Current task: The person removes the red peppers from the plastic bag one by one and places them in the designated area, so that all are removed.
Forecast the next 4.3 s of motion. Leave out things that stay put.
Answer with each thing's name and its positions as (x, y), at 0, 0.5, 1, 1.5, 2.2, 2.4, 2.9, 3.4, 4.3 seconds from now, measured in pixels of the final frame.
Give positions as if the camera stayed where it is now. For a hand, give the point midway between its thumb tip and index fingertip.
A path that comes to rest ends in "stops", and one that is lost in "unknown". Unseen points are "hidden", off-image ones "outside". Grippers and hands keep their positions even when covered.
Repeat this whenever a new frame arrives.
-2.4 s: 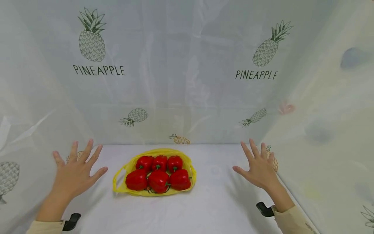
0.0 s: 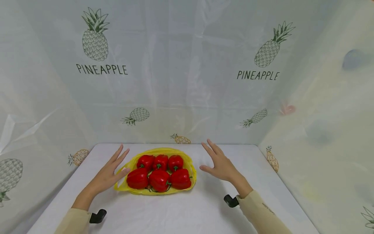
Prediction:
left hand: (128, 161) (131, 164) (133, 169) (135, 172) (132, 174) (130, 175) stops
right hand: (202, 157) (195, 158) (188, 161) (181, 166) (177, 173) (177, 176) (178, 179) (179, 181) (181, 183)

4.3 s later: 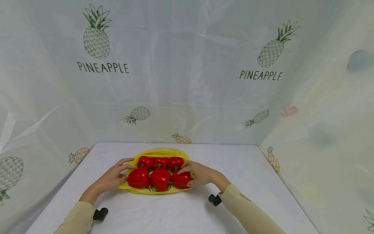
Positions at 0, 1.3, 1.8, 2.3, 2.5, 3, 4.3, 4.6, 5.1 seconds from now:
red bell pepper: (182, 179) (182, 182) (182, 182) (192, 169) (199, 163) (211, 158) (212, 161) stops
right hand: (182, 183) (179, 184) (179, 184) (190, 170) (197, 164) (209, 158) (211, 161) stops

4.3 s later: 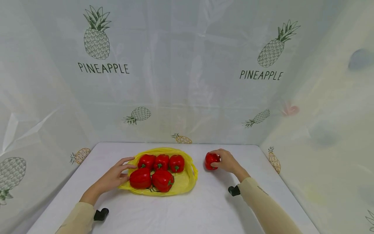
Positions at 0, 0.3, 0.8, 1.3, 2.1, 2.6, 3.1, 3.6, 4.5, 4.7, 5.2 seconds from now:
right hand: (212, 161) (212, 161) (212, 162) (213, 160) (202, 156) (190, 159) (177, 166) (166, 174) (161, 184) stops

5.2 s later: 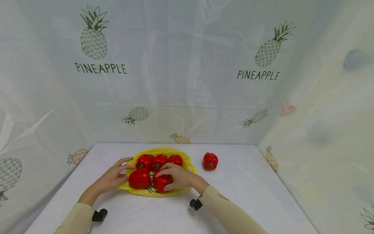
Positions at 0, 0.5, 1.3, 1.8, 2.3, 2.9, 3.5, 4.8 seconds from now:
red bell pepper: (163, 182) (165, 183) (166, 182) (167, 183) (167, 184) (170, 181) (190, 166) (231, 157)
right hand: (159, 186) (160, 186) (163, 183) (163, 183) (162, 185) (166, 182) (189, 166) (232, 157)

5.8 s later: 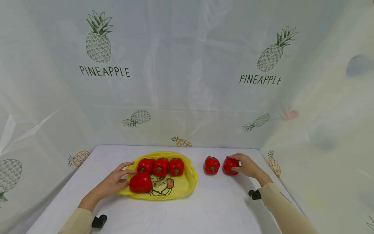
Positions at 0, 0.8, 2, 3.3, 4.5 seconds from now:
right hand: (232, 166) (231, 165) (186, 163) (143, 184) (143, 188)

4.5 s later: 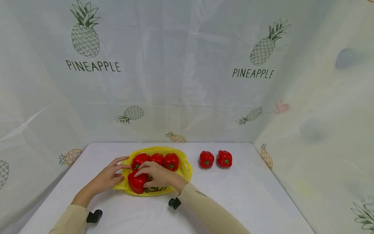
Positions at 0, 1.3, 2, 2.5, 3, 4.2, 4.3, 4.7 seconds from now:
red bell pepper: (138, 181) (143, 182) (157, 175) (176, 165) (201, 156) (236, 149) (237, 149) (240, 149)
right hand: (137, 185) (139, 186) (155, 178) (177, 167) (201, 159) (239, 150) (240, 150) (243, 150)

